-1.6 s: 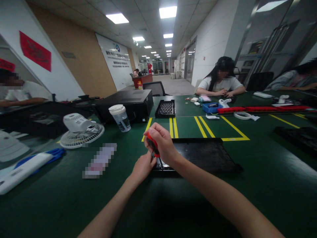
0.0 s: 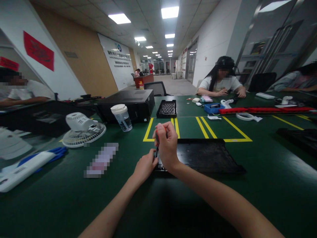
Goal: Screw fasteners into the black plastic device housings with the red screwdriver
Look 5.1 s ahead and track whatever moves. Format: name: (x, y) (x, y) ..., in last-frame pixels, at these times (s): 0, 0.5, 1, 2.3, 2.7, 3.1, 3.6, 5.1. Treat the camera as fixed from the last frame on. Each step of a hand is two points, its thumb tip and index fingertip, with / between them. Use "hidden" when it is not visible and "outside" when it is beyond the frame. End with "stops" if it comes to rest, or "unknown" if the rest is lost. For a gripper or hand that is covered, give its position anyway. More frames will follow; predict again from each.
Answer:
red and black screwdriver: (163, 138) (164, 144) (161, 144) (159, 144) (157, 146) (157, 145) (158, 145) (162, 133)
right hand: (160, 125)/(159, 131) (167, 122)/(163, 128) (162, 127)/(153, 132) (155, 127)/(157, 138) (147, 130)/(150, 140) (147, 129)/(149, 138) (150, 127)/(151, 137) (154, 125)/(153, 135)

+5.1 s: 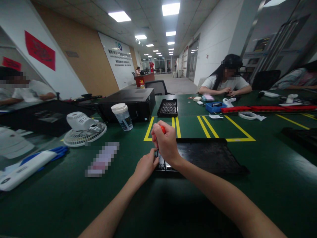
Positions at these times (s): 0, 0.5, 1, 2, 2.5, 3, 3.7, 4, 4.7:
red and black screwdriver: (162, 134) (161, 134) (162, 134) (162, 143) (160, 142) (162, 142) (163, 143) (163, 142) (161, 145)
right hand: (155, 125)/(154, 135) (153, 126)/(153, 136) (155, 125)/(152, 135) (162, 123)/(158, 130) (156, 120)/(152, 129) (157, 121)/(159, 132) (160, 125)/(159, 134) (159, 125)/(158, 134) (156, 126)/(153, 135)

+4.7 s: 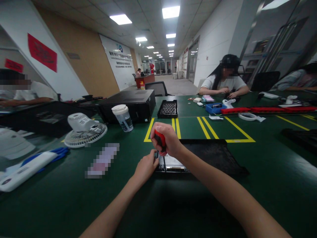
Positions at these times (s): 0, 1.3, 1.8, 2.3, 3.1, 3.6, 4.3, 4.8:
red and black screwdriver: (161, 145) (162, 134) (160, 133) (162, 134) (163, 143) (163, 143) (162, 144) (161, 145)
right hand: (156, 128)/(153, 136) (156, 128)/(153, 135) (153, 126)/(150, 130) (156, 126)/(154, 130) (165, 125)/(160, 127) (164, 126)/(157, 129) (161, 128)/(156, 134) (158, 130)/(153, 135)

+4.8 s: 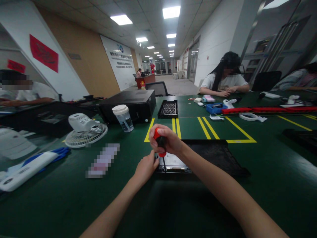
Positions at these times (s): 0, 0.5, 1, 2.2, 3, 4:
red and black screwdriver: (161, 146) (162, 145) (162, 146) (166, 146) (194, 175) (222, 137)
black housing with flat metal plate: (200, 157) (200, 157) (200, 157) (201, 158) (209, 167) (188, 125)
left hand: (158, 159)/(157, 156) (159, 159)/(158, 153) (159, 159)/(158, 153) (159, 159)/(158, 153) (167, 164)/(162, 170) (166, 169)/(167, 170)
right hand: (158, 131)/(153, 135) (159, 128)/(154, 132) (158, 128)/(155, 130) (164, 124)/(161, 128) (166, 180)/(171, 173) (201, 139)/(200, 139)

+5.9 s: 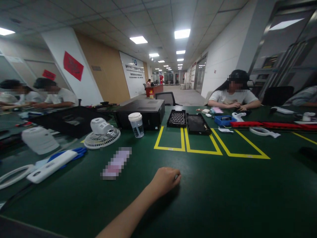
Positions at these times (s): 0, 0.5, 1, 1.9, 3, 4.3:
red and black screwdriver: hidden hidden (289, 212) (214, 200) (211, 153) (223, 154)
black keyboard housing with key holes: (311, 157) (311, 157) (291, 183) (201, 170) (189, 165) (190, 161)
left hand: (180, 177)/(180, 177) (181, 177)/(180, 178) (182, 179)/(181, 179) (180, 175)/(185, 165) (181, 170)/(182, 166) (189, 171)/(191, 169)

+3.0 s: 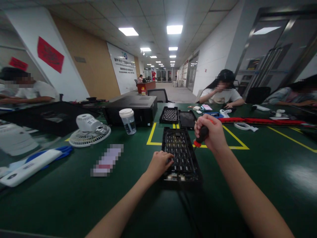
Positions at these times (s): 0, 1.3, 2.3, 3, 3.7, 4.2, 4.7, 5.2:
red and black screwdriver: (198, 141) (208, 142) (215, 143) (212, 147) (209, 146) (196, 148) (193, 149) (191, 149)
left hand: (172, 161)/(174, 158) (180, 162)/(182, 159) (182, 162)/(183, 158) (183, 163)/(185, 160) (174, 151)/(175, 149) (168, 153)/(171, 151) stops
right hand: (200, 119)/(203, 126) (220, 121)/(220, 129) (242, 123)/(238, 133) (240, 131)/(234, 141) (226, 127)/(225, 136) (198, 130)/(199, 138) (193, 132)/(194, 139) (191, 132)/(192, 140)

